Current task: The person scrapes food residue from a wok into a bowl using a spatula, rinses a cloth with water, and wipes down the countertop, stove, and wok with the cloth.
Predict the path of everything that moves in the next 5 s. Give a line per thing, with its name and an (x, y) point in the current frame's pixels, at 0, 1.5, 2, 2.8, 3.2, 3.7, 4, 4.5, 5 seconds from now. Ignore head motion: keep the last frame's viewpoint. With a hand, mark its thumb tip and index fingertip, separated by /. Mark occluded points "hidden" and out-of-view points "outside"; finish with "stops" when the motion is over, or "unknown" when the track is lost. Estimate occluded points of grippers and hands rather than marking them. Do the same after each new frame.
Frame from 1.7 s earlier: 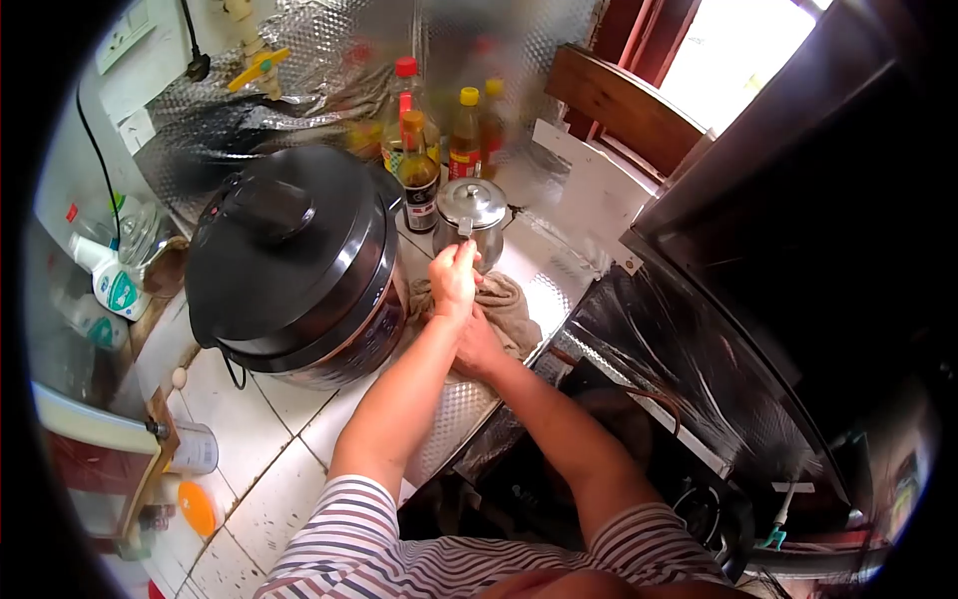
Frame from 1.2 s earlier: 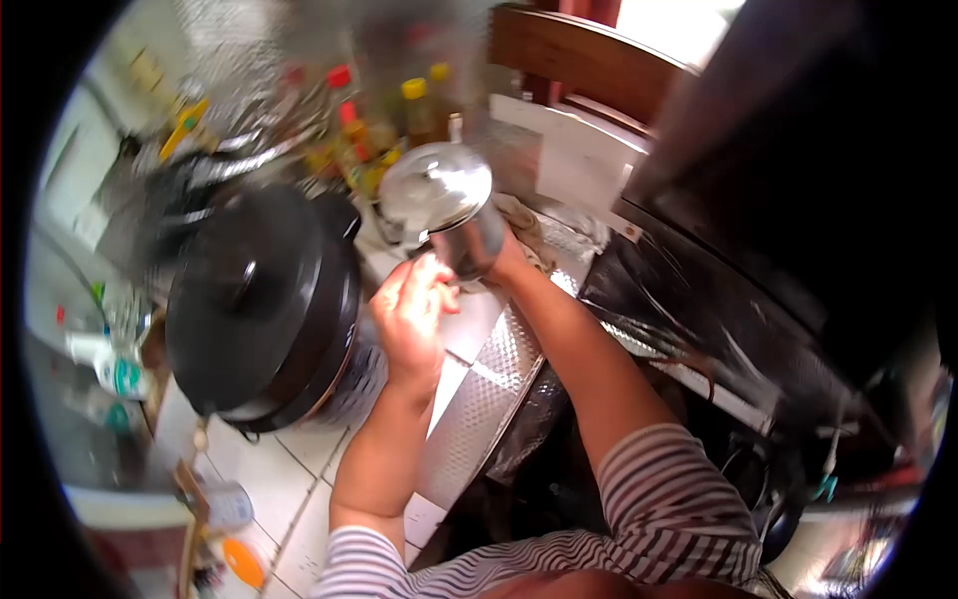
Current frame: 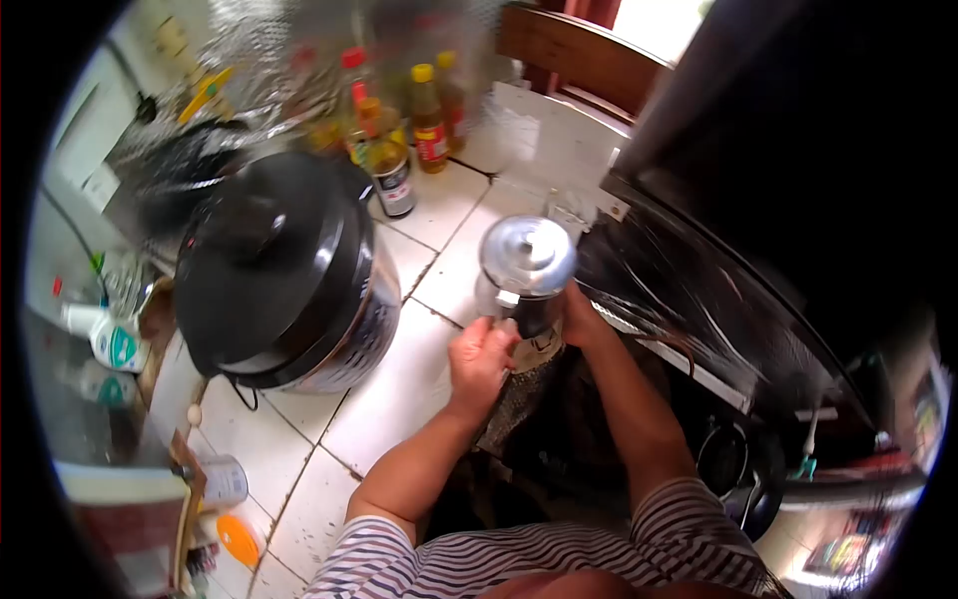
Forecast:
beige cleaning cloth: (536, 344) (583, 317) (571, 326) (583, 324) (577, 335) (535, 399) (534, 455) (661, 484) (665, 458)
stainless steel lidded oil pot: (525, 273) (481, 205) stops
left hand: (506, 323)/(517, 329) (474, 415)/(469, 389) (527, 443)/(538, 426) (539, 454)/(549, 436) (537, 481)/(549, 463) (534, 515)/(550, 503) (532, 529)/(547, 517) (551, 528)/(562, 516) (589, 475)/(607, 452)
right hand: (561, 263)/(526, 271) (581, 339)/(592, 329) (577, 328)/(584, 325) (552, 334)/(556, 329) (537, 361)/(543, 349) (504, 424)/(511, 413) (546, 477)/(548, 465) (651, 496)/(660, 488) (672, 426)/(680, 412)

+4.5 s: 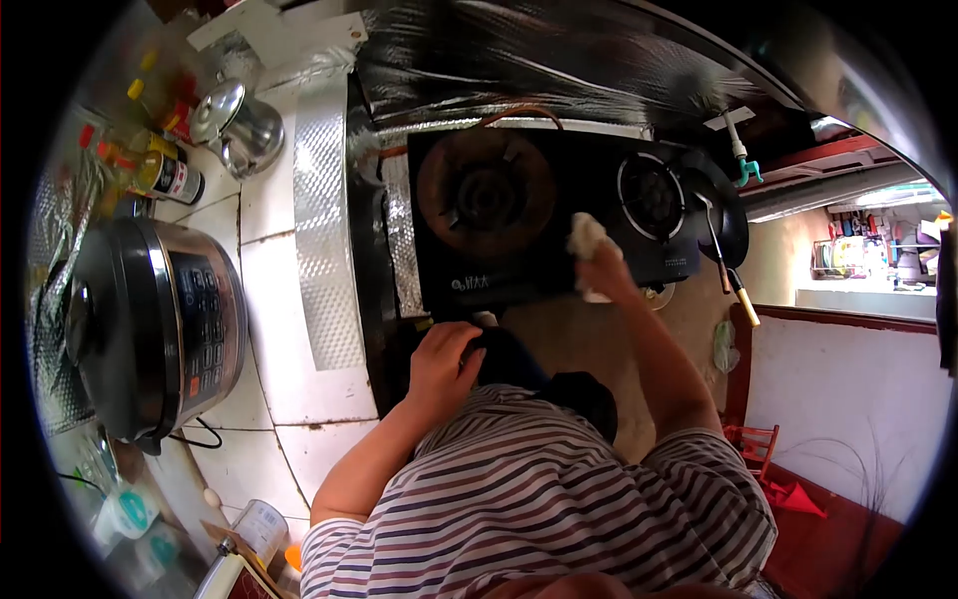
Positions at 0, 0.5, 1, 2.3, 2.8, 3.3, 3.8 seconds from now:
beige cleaning cloth: (588, 243) (581, 219) (442, 128) (589, 227) (549, 132) (522, 272) (441, 281)
left hand: (479, 352)/(477, 333) (508, 276)/(508, 242) (517, 265)/(511, 238) (509, 379)/(505, 353) (516, 367)/(511, 343) (505, 403)/(500, 380) (504, 419)/(501, 397)
right hand: (587, 260)/(593, 248) (569, 183)/(569, 167) (449, 129)/(441, 127) (578, 261)/(584, 232) (547, 157)/(539, 140) (517, 302)/(513, 291) (433, 318)/(424, 303)

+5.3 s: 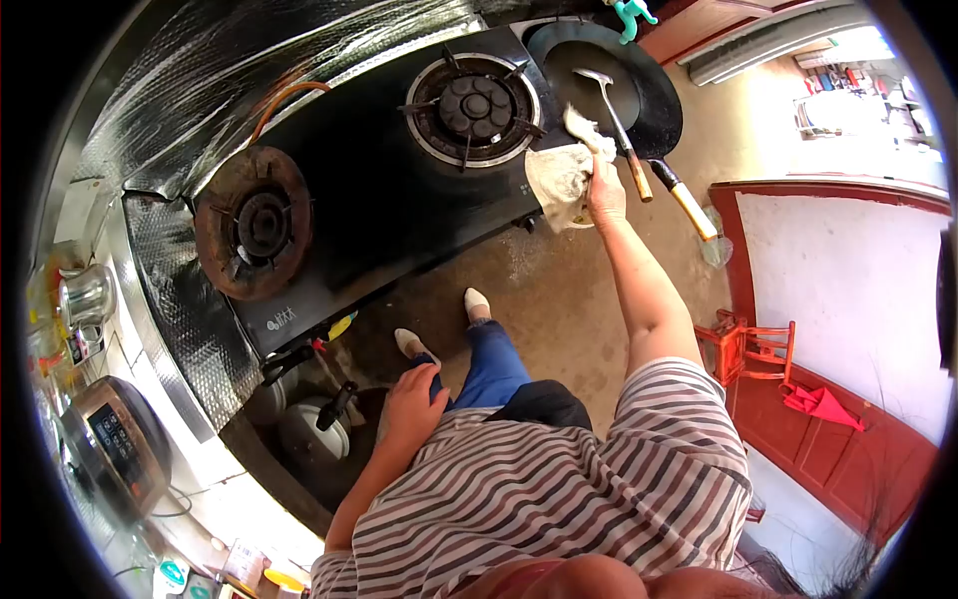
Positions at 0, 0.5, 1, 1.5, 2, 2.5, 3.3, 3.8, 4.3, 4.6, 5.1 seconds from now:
beige cleaning cloth: (564, 177) (576, 206) (456, 262) (325, 342) (253, 378) (396, 229) (396, 81) (506, 54) (537, 128) (492, 150) (423, 118)
left hand: (445, 391)/(437, 366) (434, 398)/(426, 376) (397, 431)/(389, 409) (369, 455)/(360, 437) (364, 445)/(356, 427) (374, 417)/(367, 395) (433, 332)/(421, 312) (451, 319)/(441, 298) (446, 349)/(440, 327) (454, 359)/(449, 337) (445, 352)/(436, 330)
right hand: (595, 174)/(597, 153) (570, 203)/(579, 193) (439, 262)/(454, 249) (327, 347)/(329, 332) (264, 370)/(250, 353) (429, 231)/(421, 218) (414, 61)/(397, 58) (536, 74)/(528, 64) (537, 164)/(544, 155) (463, 180)/(477, 171) (383, 117)/(396, 119)

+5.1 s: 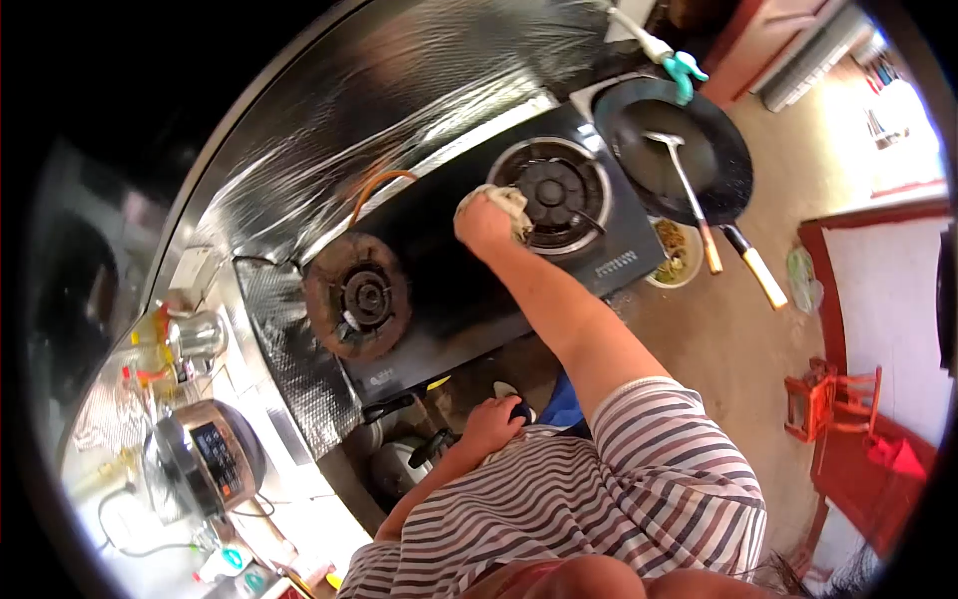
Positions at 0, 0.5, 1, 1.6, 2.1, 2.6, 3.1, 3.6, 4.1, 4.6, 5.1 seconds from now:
beige cleaning cloth: (503, 207) (393, 176) (397, 223) (411, 339) (387, 369) (629, 285) (808, 320) (834, 207) (843, 174) (839, 123) (686, 131)
metal spatula with wooden handle: (689, 195) (689, 195) (689, 195) (689, 195) (689, 195) (689, 195) (689, 195) (700, 188) (765, 191) (707, 197) (674, 205)
left hand: (522, 419)/(517, 399) (491, 438)/(482, 421) (489, 439)/(480, 422) (454, 479)/(448, 461) (461, 486)/(456, 469) (573, 446)/(565, 430) (711, 276)/(699, 274) (727, 228)/(719, 236) (810, 264)/(803, 264) (754, 243)/(751, 251) (732, 247)/(727, 251)
right hand: (466, 208)/(478, 209) (384, 201)/(387, 192) (413, 261)/(406, 252) (395, 367)/(402, 354) (390, 401)/(388, 383) (659, 284)/(664, 268) (810, 296)/(812, 303) (852, 220)/(850, 198) (855, 169)/(849, 165) (854, 116)/(840, 99) (701, 129)/(683, 111)

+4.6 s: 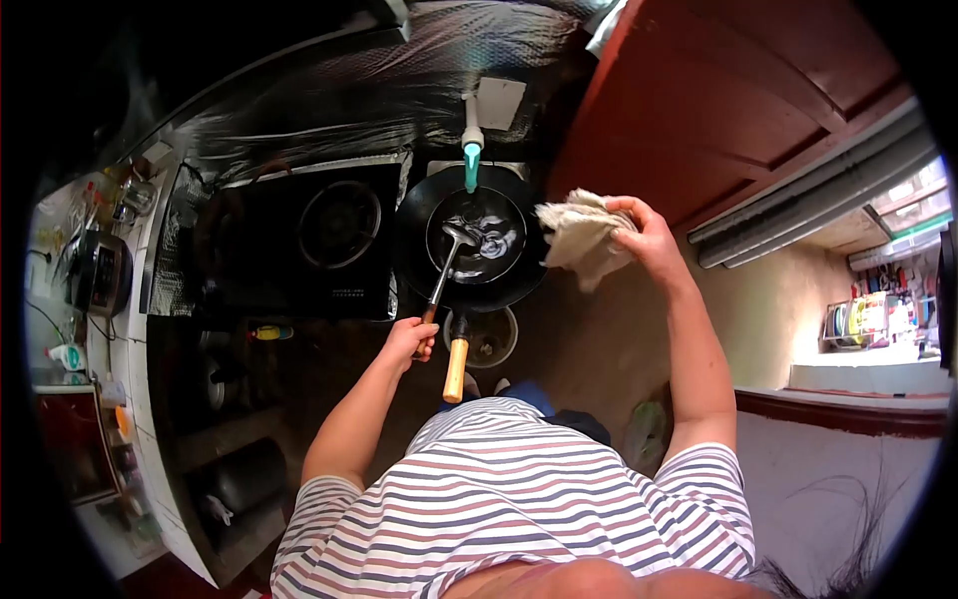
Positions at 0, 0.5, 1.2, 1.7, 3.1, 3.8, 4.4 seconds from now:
beige cleaning cloth: (584, 237) (489, 223) (488, 242) (485, 239) (481, 255) stops
left hand: (437, 326)/(431, 331) (438, 327)/(435, 329) (475, 265)/(466, 262) (476, 228)/(482, 228) (471, 241)/(477, 239) (479, 259)/(466, 263) (476, 239)/(484, 241)
right hand: (619, 234)/(610, 211) (504, 225)/(501, 205) (488, 221)/(487, 218) (477, 225)/(482, 226) (481, 251)/(473, 252) (502, 232)/(499, 226) (490, 268)/(484, 261)

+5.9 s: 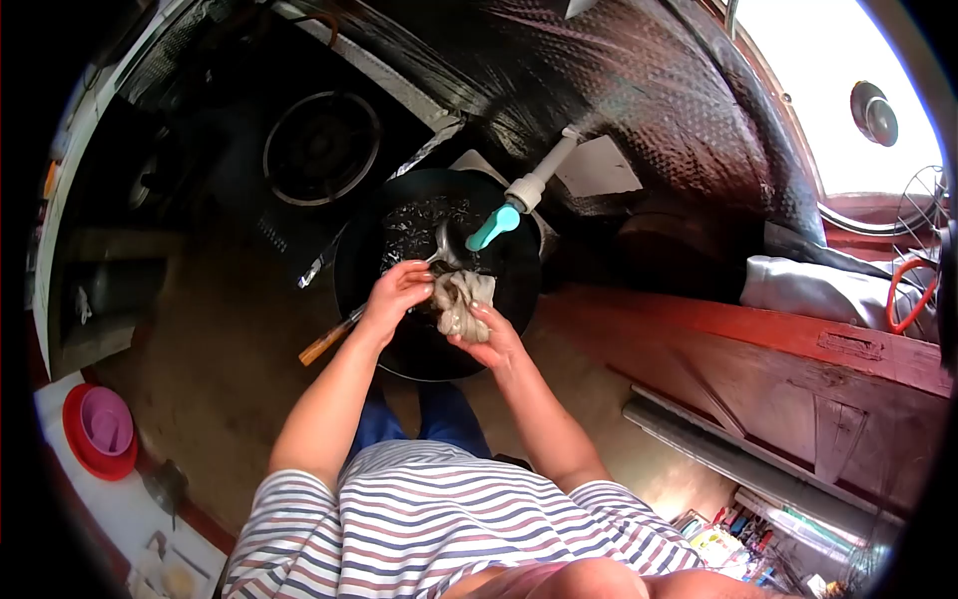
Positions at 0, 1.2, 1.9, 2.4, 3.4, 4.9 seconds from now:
beige cleaning cloth: (463, 304) (440, 328) (493, 314) (480, 400) (520, 422) (415, 466)
left hand: (433, 288)/(438, 270) (459, 276)/(452, 275) (463, 276)/(462, 278) (513, 386)/(531, 367) (535, 361)/(572, 356) (436, 256)/(432, 234)
right hand: (473, 302)/(455, 291) (428, 307)/(446, 296) (532, 312)/(527, 291) (524, 389)/(531, 361) (599, 503)/(557, 478) (405, 455)/(404, 435)

